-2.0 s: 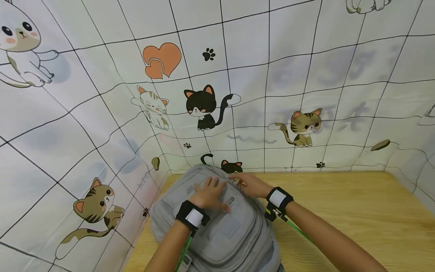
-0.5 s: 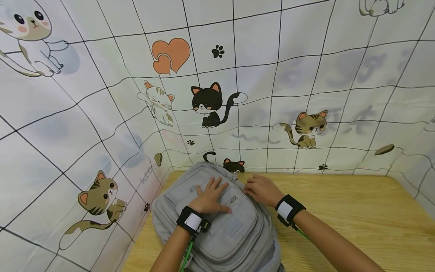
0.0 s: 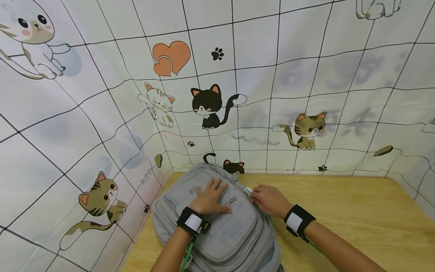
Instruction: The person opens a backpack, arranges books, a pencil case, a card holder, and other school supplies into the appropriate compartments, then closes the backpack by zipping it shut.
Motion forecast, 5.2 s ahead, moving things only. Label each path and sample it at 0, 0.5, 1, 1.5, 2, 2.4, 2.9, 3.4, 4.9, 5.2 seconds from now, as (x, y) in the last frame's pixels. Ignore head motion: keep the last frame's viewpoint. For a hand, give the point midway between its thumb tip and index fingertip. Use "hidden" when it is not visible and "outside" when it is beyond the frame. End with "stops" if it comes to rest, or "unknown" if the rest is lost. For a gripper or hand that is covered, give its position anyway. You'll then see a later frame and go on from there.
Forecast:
left hand: (232, 198) (232, 197) (233, 197) (232, 197) (264, 235) (259, 229) (253, 233) (249, 238) (228, 254) (223, 257)
right hand: (255, 202) (262, 215) (264, 221) (263, 233) (265, 233) (262, 216) (259, 218) stops

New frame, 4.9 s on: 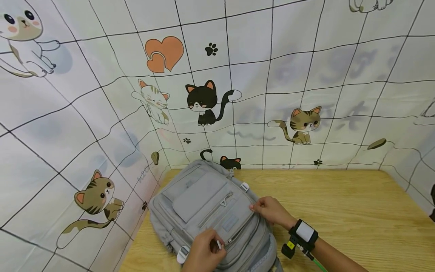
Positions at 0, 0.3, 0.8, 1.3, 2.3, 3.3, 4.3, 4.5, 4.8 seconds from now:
red-capped marker pen: hidden hidden hidden hidden hidden hidden outside (426, 255) (397, 240)
left hand: (225, 248) (220, 251) (220, 252) (214, 251) (190, 243) (178, 231) (212, 208) (211, 202) (207, 197)
right hand: (254, 210) (255, 210) (238, 232) (237, 236) (241, 226) (242, 226) (285, 201) (365, 206) unknown

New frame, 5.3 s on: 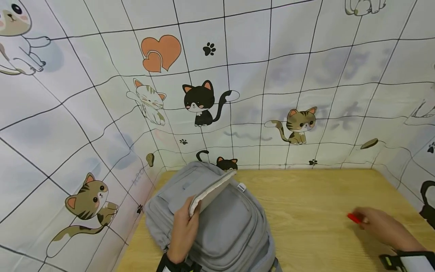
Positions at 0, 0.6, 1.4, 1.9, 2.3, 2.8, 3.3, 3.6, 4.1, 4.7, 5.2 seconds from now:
red-capped marker pen: (357, 220) (207, 225) hidden hidden hidden hidden hidden hidden hidden hidden hidden
left hand: (204, 198) (204, 195) (211, 203) (213, 207) (221, 228) (194, 226) (185, 240) (187, 245) (200, 253) (224, 261) (226, 256)
right hand: (341, 218) (212, 221) unknown

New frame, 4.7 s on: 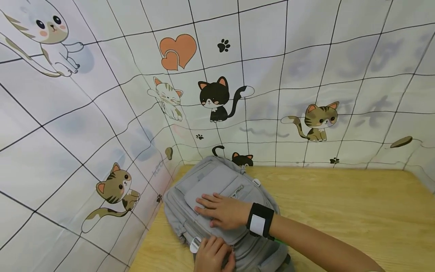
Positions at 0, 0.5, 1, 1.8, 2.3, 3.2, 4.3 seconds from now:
left hand: (234, 252) (236, 248) (234, 247) (233, 248) (233, 249) (232, 250) (270, 193)
right hand: (205, 216) (231, 248) (241, 246) (260, 229) (271, 211) (271, 198) (268, 211)

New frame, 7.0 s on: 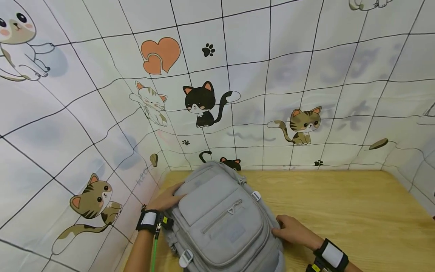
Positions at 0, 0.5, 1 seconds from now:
gray backpack: (223, 219) (256, 219) (265, 218)
left hand: (189, 187) (224, 180) (217, 181)
right hand: (277, 231) (310, 246) (305, 186)

